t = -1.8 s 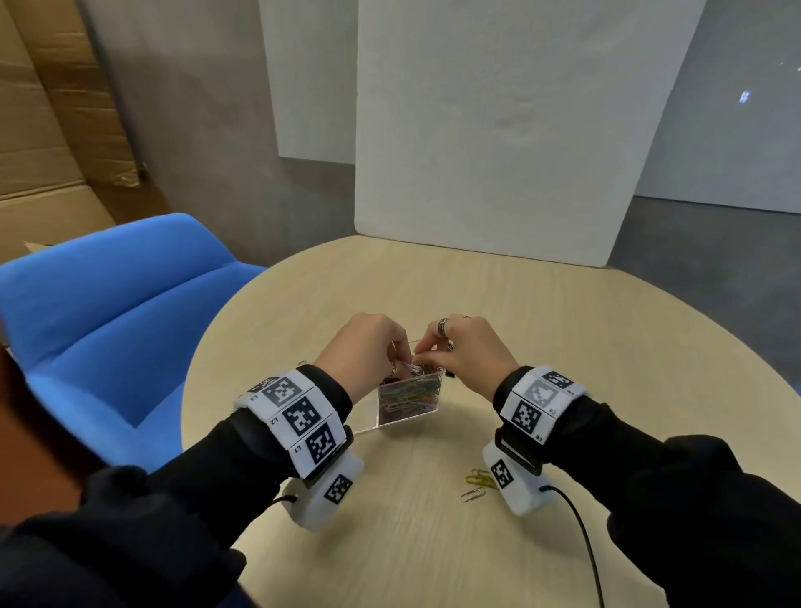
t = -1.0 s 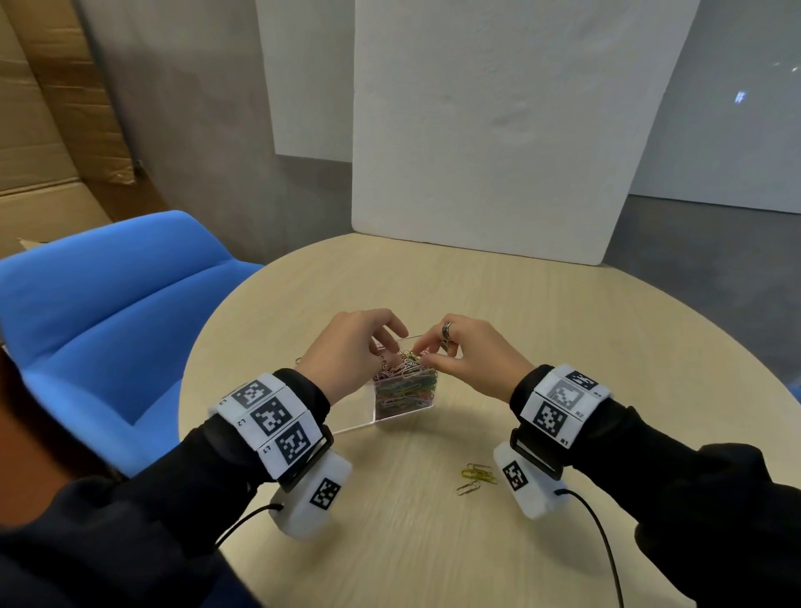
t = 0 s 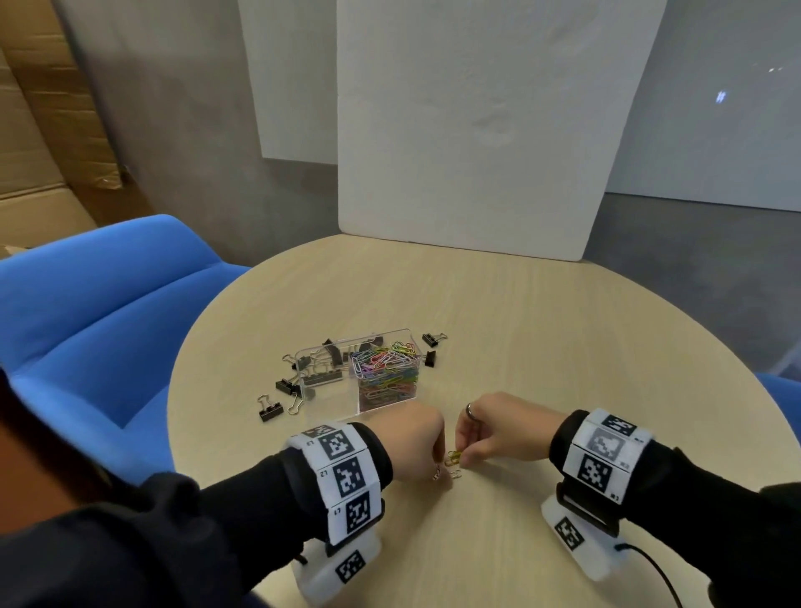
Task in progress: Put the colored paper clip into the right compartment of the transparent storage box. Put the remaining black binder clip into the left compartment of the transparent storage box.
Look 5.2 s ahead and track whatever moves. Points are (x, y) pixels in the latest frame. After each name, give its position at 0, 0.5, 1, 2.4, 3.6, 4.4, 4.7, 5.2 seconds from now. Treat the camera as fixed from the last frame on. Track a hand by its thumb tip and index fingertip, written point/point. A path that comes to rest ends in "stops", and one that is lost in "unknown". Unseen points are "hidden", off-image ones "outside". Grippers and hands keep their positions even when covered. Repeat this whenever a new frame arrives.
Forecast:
transparent storage box: (358, 375) (358, 375) (358, 375) (328, 355) (227, 309) (249, 299) (266, 307) (293, 319)
bunch of yellow paper clips: (453, 459) (457, 462) (440, 407) hidden hidden hidden hidden hidden
left hand: (450, 471)/(439, 453) (438, 448)/(433, 443) (371, 345)/(382, 340) (340, 374)/(338, 321) (245, 322)/(232, 277) (260, 311)/(245, 269) (274, 320)/(261, 277) (296, 332)/(285, 289)
right hand: (453, 461)/(455, 452) (461, 456)/(466, 453) (446, 409)/(451, 408) (369, 384)/(374, 396) (323, 416)/(308, 401) (333, 373)/(324, 348) (364, 377)/(363, 358) (396, 352)/(404, 347)

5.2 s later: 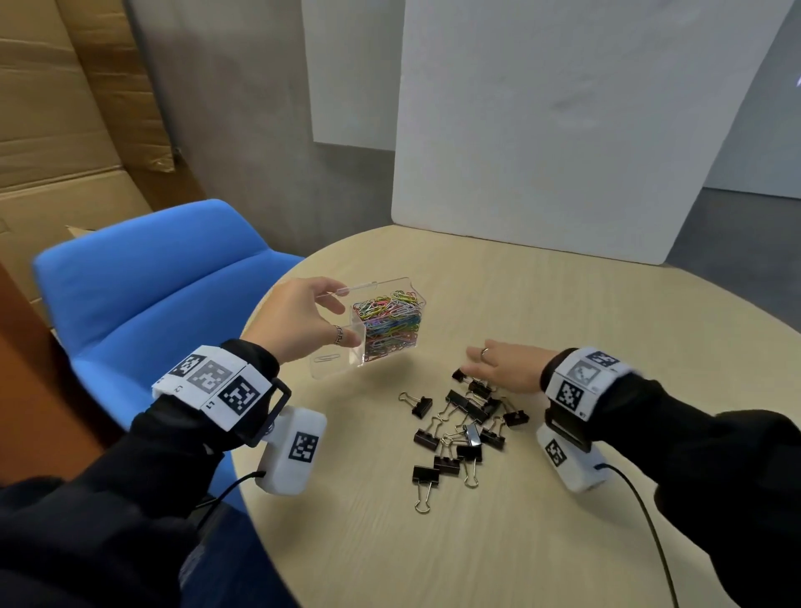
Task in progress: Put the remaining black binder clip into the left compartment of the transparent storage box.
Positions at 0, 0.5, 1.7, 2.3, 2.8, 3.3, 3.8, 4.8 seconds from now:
transparent storage box: (369, 327) (393, 355) (346, 391) (350, 388) (374, 373) (375, 374) (409, 376) (409, 376)
black binder clip: hidden hidden hidden hidden hidden hidden (534, 436) (547, 423)
left hand: (364, 338)/(351, 289) (383, 363)/(372, 314) (352, 404)/(360, 359) (357, 408)/(360, 358) (359, 403)/(360, 356) (359, 403)/(360, 354) (413, 380)/(418, 356) (425, 381)/(448, 386)
right hand: (468, 364)/(473, 357) (476, 462)/(451, 422) (367, 391)/(359, 380) (369, 378)/(364, 376) (423, 310)/(425, 311) (428, 314)/(427, 316) (506, 413)/(489, 392) (537, 431)/(535, 415)

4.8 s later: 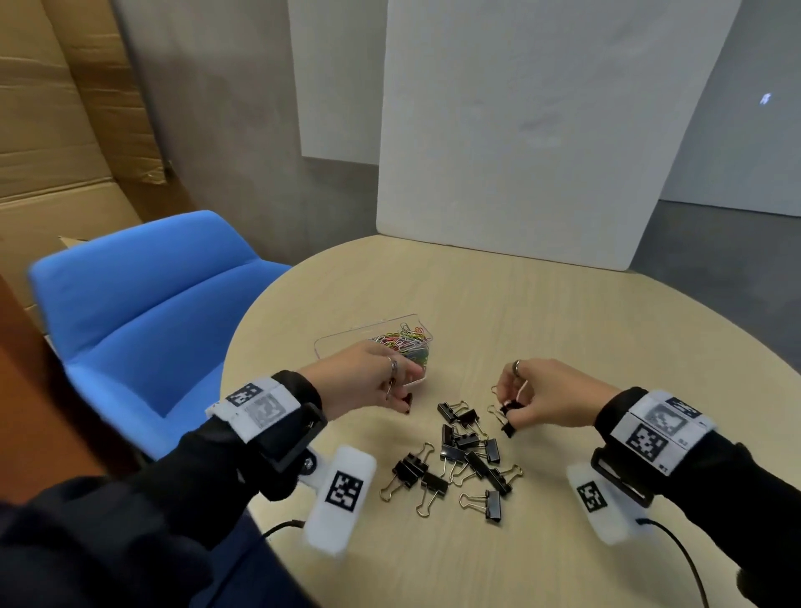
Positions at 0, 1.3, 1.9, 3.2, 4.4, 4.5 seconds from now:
black binder clip: (511, 409) (411, 390) (415, 387) hidden hidden hidden
black binder clip: (468, 417) (469, 417) (473, 363) hidden hidden hidden
left hand: (402, 372)/(422, 376) (405, 367)/(432, 377) (410, 355)/(433, 373) (351, 350)/(347, 353) (348, 341)/(370, 332) (351, 341)/(373, 333)
right hand: (503, 416)/(500, 403) (466, 428)/(460, 414) (465, 369)/(463, 357) (389, 357)/(366, 317) stops

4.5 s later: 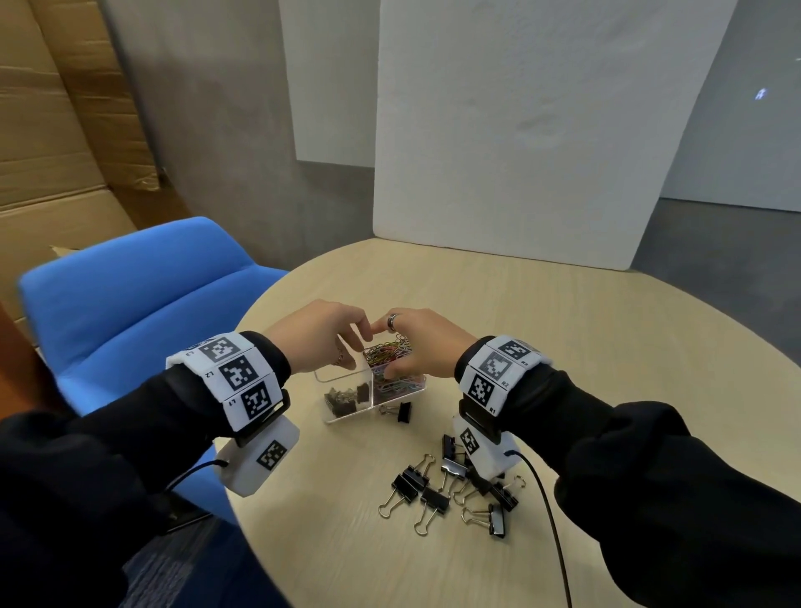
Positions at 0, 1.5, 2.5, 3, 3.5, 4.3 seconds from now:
black binder clip: (404, 489) (387, 423) (376, 405) (376, 417) (378, 425) hidden
black binder clip: hidden (471, 377) (364, 396) (365, 408) (367, 416) hidden
black binder clip: (453, 468) (453, 468) (453, 468) (452, 460) (469, 459) (392, 401)
left hand: (346, 350)/(369, 341) (384, 405)/(409, 383) (373, 363)/(410, 379) (381, 375)/(410, 391) (384, 384)/(412, 398) (403, 372)/(426, 375)
right hand: (381, 369)/(367, 326) (466, 386)/(458, 374) (442, 442)/(424, 405) (451, 475)/(439, 447) (460, 478)/(461, 446) (381, 406)/(386, 390)

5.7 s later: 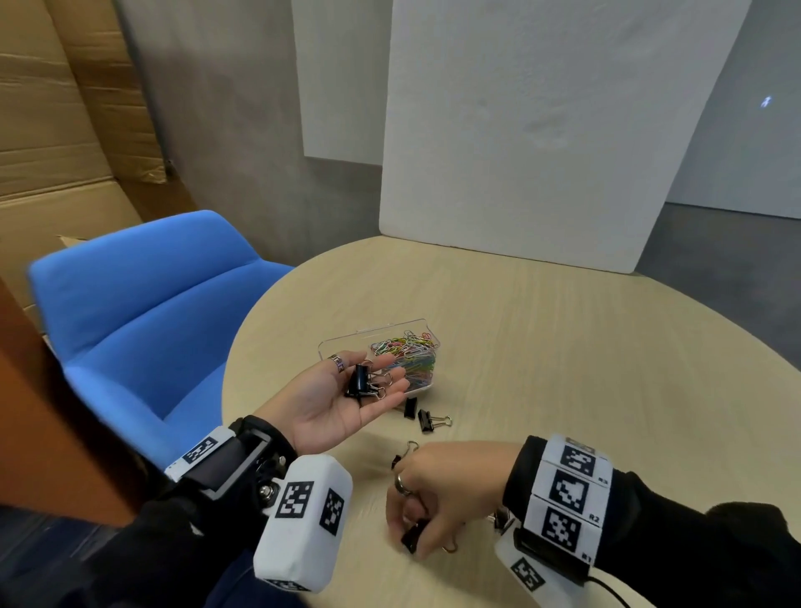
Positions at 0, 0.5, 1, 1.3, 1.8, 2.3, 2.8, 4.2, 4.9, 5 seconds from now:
black binder clip: (399, 460) (399, 460) (399, 460) (399, 460) (399, 460) (399, 460) (421, 466) (444, 403) (438, 396) (425, 391)
black binder clip: (414, 537) (374, 371) hidden hidden hidden hidden hidden hidden hidden hidden
black binder clip: hidden hidden (492, 475) (492, 475) (492, 475) (492, 475) (492, 475) (515, 429) (399, 387) hidden
left hand: (372, 352)/(400, 361) (374, 334)/(419, 347) (355, 335)/(368, 327) (362, 338)/(368, 336) (362, 371)/(355, 356) (370, 354)/(378, 336) (408, 460)/(430, 439) (431, 363)/(452, 381) (416, 349)/(449, 365) (410, 350)/(437, 360)
right hand: (410, 547)/(395, 532) (378, 381)/(371, 358) (392, 371)/(390, 315) (399, 363)/(388, 318) (402, 368)/(389, 323) (404, 365)/(393, 321) (486, 457)/(470, 430) (513, 436)/(526, 428) (405, 369)/(406, 354) (412, 332)/(415, 325)

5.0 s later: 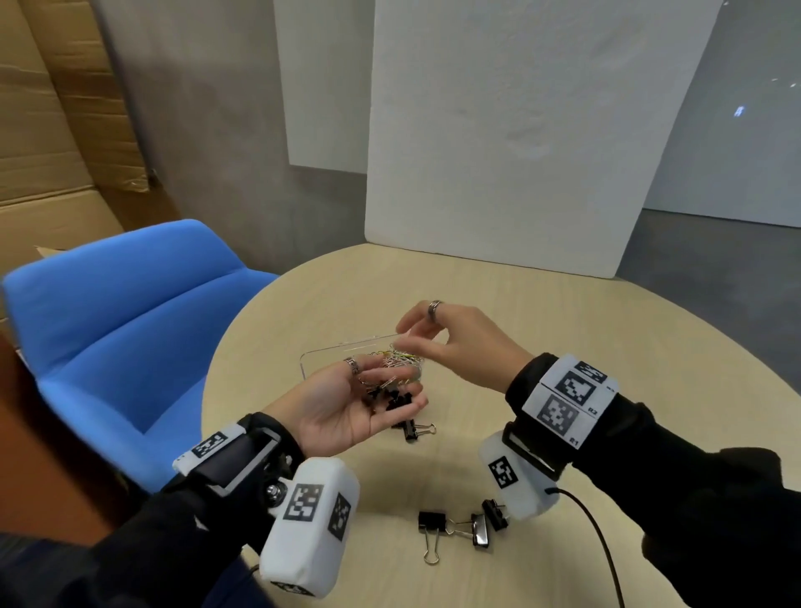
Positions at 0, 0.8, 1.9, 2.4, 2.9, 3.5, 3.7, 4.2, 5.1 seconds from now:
black binder clip: (395, 417) (395, 417) (395, 417) hidden hidden (392, 409) (386, 405) (395, 412) (373, 392)
black binder clip: (494, 515) (494, 515) (494, 515) (494, 515) (494, 515) (494, 515) (494, 515) (495, 515) (368, 383)
black binder clip: (411, 431) (411, 431) (411, 431) (413, 437) (437, 442) (410, 380) (402, 388) (384, 404) hidden
left hand: (391, 358)/(418, 368) (339, 369)/(354, 364) (404, 396)/(412, 385) (394, 410)/(402, 400) (405, 438)/(398, 423) (404, 372)/(426, 385) (399, 351)/(441, 376) (402, 360)/(432, 396) (387, 348)/(417, 367)
right hand: (393, 340)/(396, 333) (381, 385)/(370, 332) (428, 404)/(432, 396) (410, 453)/(423, 423) (433, 453)/(436, 430) (402, 398)/(410, 370) (385, 393)/(388, 372) (503, 539)/(479, 495) (380, 360)/(385, 348)

